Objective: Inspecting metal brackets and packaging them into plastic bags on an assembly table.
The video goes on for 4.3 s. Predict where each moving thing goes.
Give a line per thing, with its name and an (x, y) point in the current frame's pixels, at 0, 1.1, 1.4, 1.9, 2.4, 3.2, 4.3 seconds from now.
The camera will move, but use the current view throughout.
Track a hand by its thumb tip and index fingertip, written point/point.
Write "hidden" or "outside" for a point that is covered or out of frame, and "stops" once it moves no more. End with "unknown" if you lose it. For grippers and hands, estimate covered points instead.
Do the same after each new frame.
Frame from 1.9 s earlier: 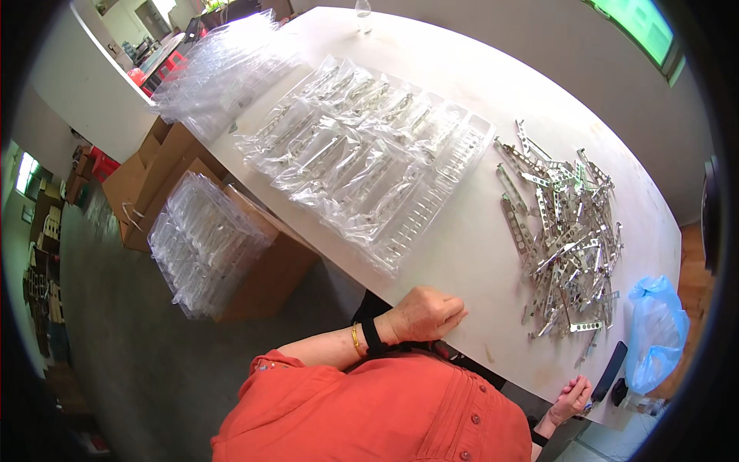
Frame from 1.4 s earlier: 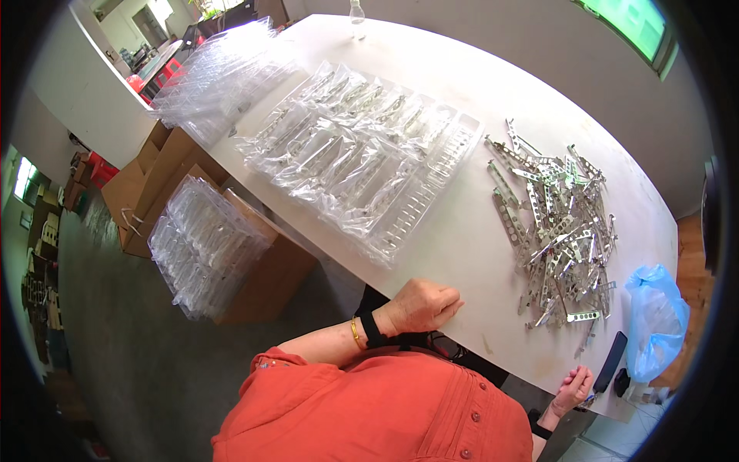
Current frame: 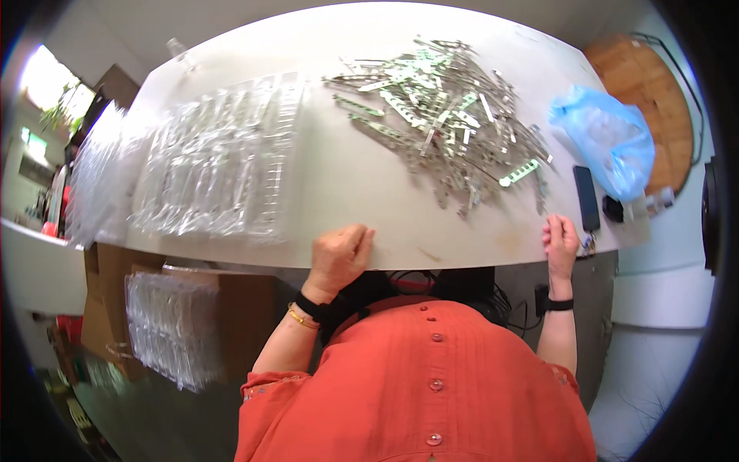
left hand: (370, 232)/(364, 237) (365, 232)/(358, 239) (365, 231)/(358, 238) (366, 232)/(359, 239) (367, 233)/(361, 240) (369, 233)/(361, 241) (415, 217)/(415, 211)
right hand: (554, 218)/(549, 220) (560, 212)/(559, 206) (587, 194)/(588, 189) (603, 148)/(604, 140) (592, 138)/(592, 140) (593, 147)/(594, 150) (477, 240)/(486, 250)

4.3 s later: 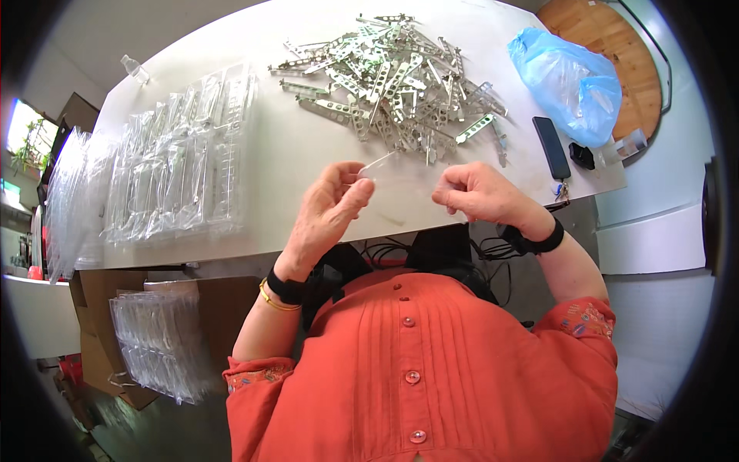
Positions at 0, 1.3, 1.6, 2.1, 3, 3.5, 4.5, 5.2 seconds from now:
small clear plastic bag: (396, 176) (396, 195) (400, 200) (397, 204) (400, 203) (397, 207) stops
left hand: (366, 180)/(368, 176) (340, 191)/(348, 194) (344, 187)/(349, 189) (342, 188)/(346, 193) (353, 204)/(345, 188) (344, 192)/(350, 199) stops
right hand: (436, 196)/(449, 206) (451, 201)/(450, 201) (452, 202)/(454, 201) (449, 196)/(448, 196) stops

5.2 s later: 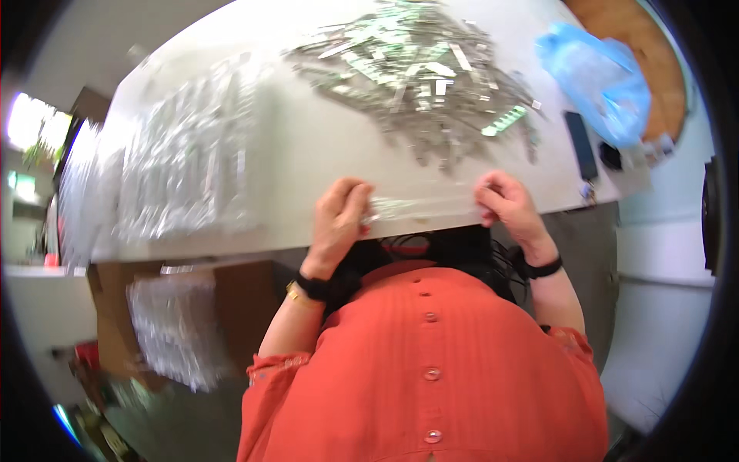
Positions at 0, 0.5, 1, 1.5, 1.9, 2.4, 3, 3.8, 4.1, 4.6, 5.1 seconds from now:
small clear plastic bag: (421, 204) (428, 205) (434, 209) (438, 211) (445, 205) (440, 201) (442, 183) (444, 161) (435, 166) (482, 184) (454, 213)
left hand: (366, 187)/(372, 193) (377, 183)/(384, 187) (378, 185)/(384, 190) (379, 190)/(381, 196) (381, 196)/(383, 200) (382, 196)/(384, 199) (377, 189)/(384, 191) (370, 185)/(376, 184) (450, 214)/(443, 193) (448, 232)/(453, 206) (412, 217)/(422, 218)
right hand: (477, 191)/(478, 193) (492, 184)/(495, 187) (499, 185)/(501, 188) (510, 195)/(510, 194) (512, 199)/(515, 201) (509, 200)/(513, 202) (498, 192)/(502, 195) (504, 177)/(504, 179) (501, 189)/(503, 190) (450, 254)/(445, 232) (480, 226)/(487, 196)

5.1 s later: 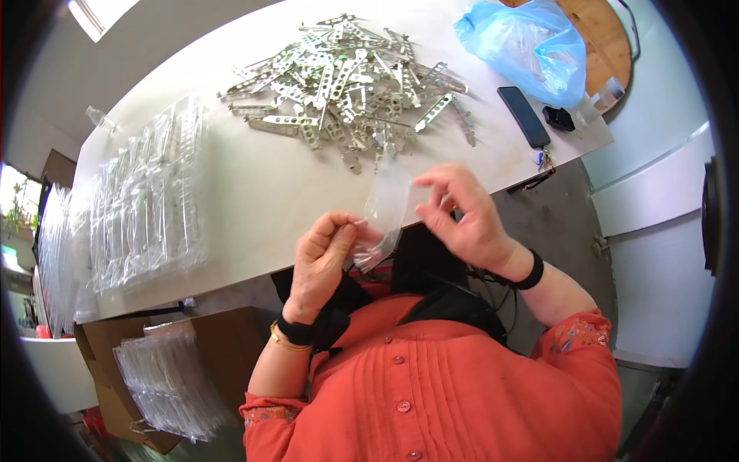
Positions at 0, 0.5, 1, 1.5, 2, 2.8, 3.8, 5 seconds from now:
small clear plastic bag: (387, 208) (420, 192) (514, 115) (496, 103) (492, 121) stops
perforated metal bracket: hidden hidden hidden hidden hidden (389, 138) (367, 202) (370, 198)
left hand: (351, 225)/(362, 223) (363, 213)/(370, 208) (370, 220)/(374, 213) (366, 221)/(370, 214) (365, 220)/(371, 212) (359, 217)/(363, 206) (327, 205)/(336, 208) (332, 203)/(339, 204)
right hand: (423, 215)/(420, 183) (470, 160)/(467, 152) (542, 124)/(543, 126) (521, 108)/(531, 108) (458, 144)/(455, 122) (424, 156)/(418, 150) (406, 200)/(397, 190) (410, 193)/(403, 187)

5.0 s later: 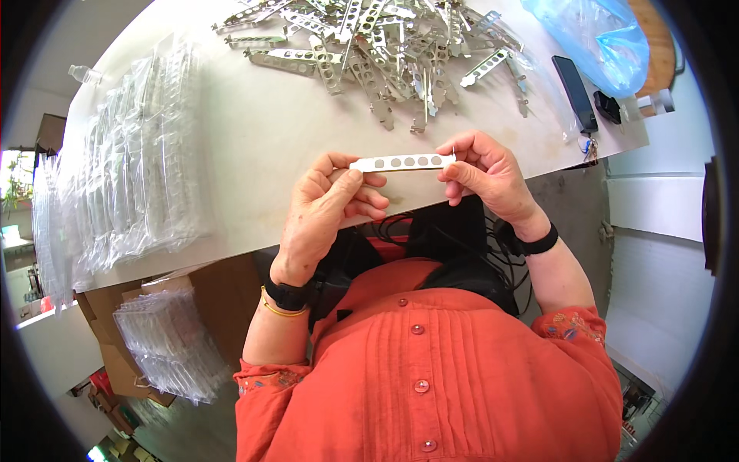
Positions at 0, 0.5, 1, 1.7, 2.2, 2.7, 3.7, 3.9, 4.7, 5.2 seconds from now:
perforated metal bracket: (403, 163) (409, 157) (408, 156) (402, 162) (399, 165) (392, 166) (376, 152) (381, 149) (387, 174) (385, 173)
left hand: (355, 165)/(363, 165) (360, 163)/(370, 178) (359, 165)/(368, 183) (351, 161)/(362, 169) (347, 155)/(356, 162) (346, 168)/(346, 161) (340, 175)/(342, 161) (345, 174)/(347, 158) (332, 177)/(340, 164) (334, 178)/(343, 165)
right hand: (452, 164)/(443, 153) (465, 149)/(449, 166) (454, 153)/(440, 139) (448, 167)/(437, 151) (440, 176)/(435, 165) (445, 164)/(435, 159) (533, 266)/(532, 271) (538, 294)/(535, 305) (514, 286)/(504, 288) (510, 285)/(497, 276)

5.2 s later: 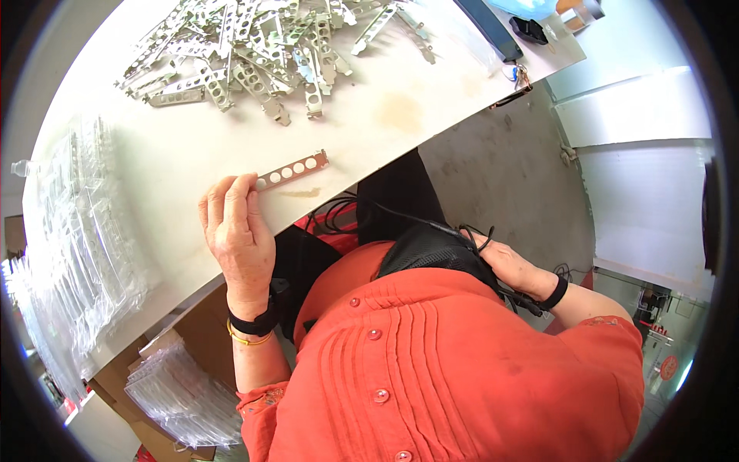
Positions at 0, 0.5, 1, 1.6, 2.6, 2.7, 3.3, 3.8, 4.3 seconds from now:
perforated metal bracket: hidden hidden (314, 70) (328, 53) (340, 72) (335, 117) (327, 169) (325, 177) (324, 178)
left hand: (248, 193)/(251, 177) (248, 193)/(251, 178) (252, 192)/(251, 179) (255, 192)/(253, 180) (251, 190)/(238, 171) (271, 185)/(257, 158) (284, 203)/(285, 184) (282, 206)/(280, 187) (282, 213)/(280, 194)
right hand: (476, 239)/(461, 232) (479, 241)/(468, 244) (419, 123)/(408, 110) (354, 71)/(348, 72) (400, 64)/(391, 52) (401, 93)/(386, 80) (384, 148)/(362, 137) (374, 150)/(366, 146) (373, 154)/(367, 147)

